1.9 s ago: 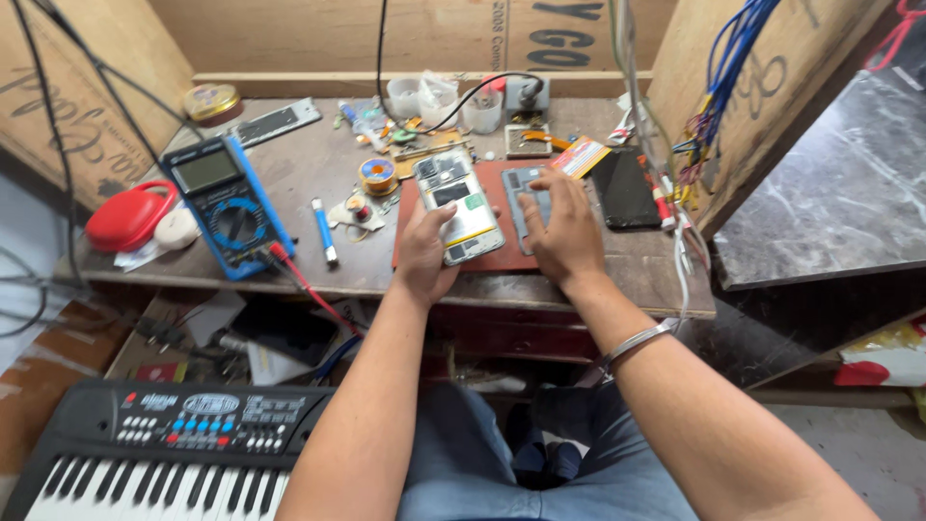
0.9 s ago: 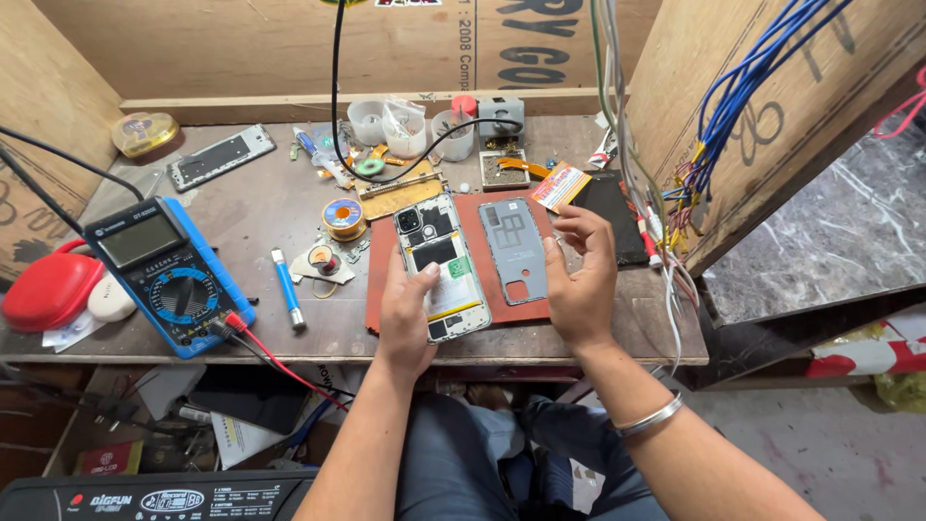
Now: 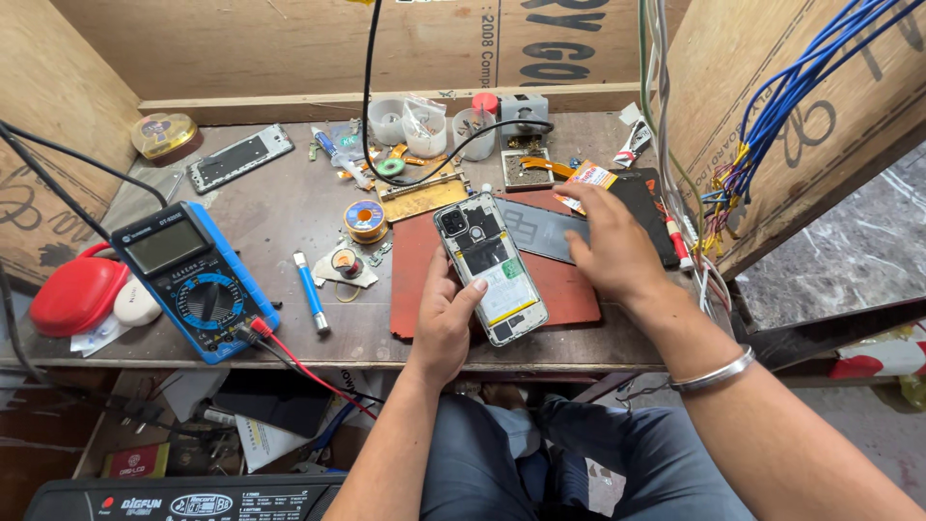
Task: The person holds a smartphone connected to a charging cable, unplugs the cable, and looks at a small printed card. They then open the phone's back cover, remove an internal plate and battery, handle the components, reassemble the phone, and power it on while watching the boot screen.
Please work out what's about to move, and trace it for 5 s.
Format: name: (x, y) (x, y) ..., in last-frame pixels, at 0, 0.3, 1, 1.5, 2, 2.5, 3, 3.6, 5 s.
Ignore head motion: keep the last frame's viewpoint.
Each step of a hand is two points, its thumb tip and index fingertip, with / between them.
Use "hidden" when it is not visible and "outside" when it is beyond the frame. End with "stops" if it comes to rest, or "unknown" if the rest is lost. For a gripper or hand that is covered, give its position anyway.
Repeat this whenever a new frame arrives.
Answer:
Oppo smartphone with exposed back: (491, 269) (489, 257) (524, 256) (505, 290) (505, 293) (523, 274) stops
left hand: (482, 282)/(474, 234) (486, 287)/(471, 226) (468, 272)/(452, 221) (480, 275)/(456, 242) (481, 276)/(460, 243) (479, 277)/(459, 223) (485, 285)/(461, 226) stops
right hand: (565, 236)/(558, 187) (499, 314)/(524, 224) (570, 259)/(517, 248) (525, 332)/(516, 254) (528, 329)/(516, 262) (550, 308)/(544, 238) (554, 311)/(545, 242) unknown

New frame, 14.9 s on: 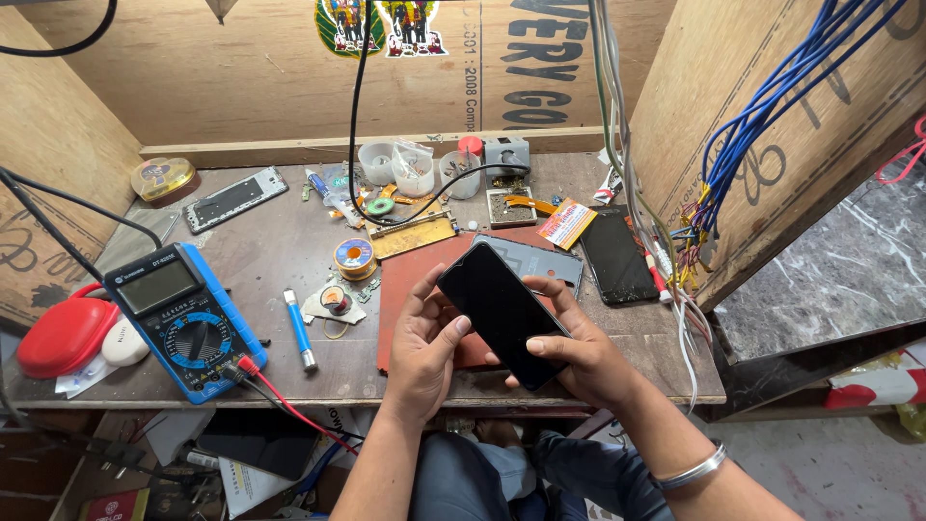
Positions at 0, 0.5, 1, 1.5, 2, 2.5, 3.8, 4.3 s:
Oppo smartphone with exposed back: (505, 316) (506, 315) (504, 315) (502, 316) (505, 310) (547, 272) (514, 295) (617, 297)
left hand: (466, 322)/(445, 265) (468, 322)/(445, 267) (467, 323)/(445, 267) (466, 321)/(444, 266) (459, 311)/(436, 258) (436, 301)/(427, 262) (490, 317)/(487, 298) (483, 317)/(485, 299)

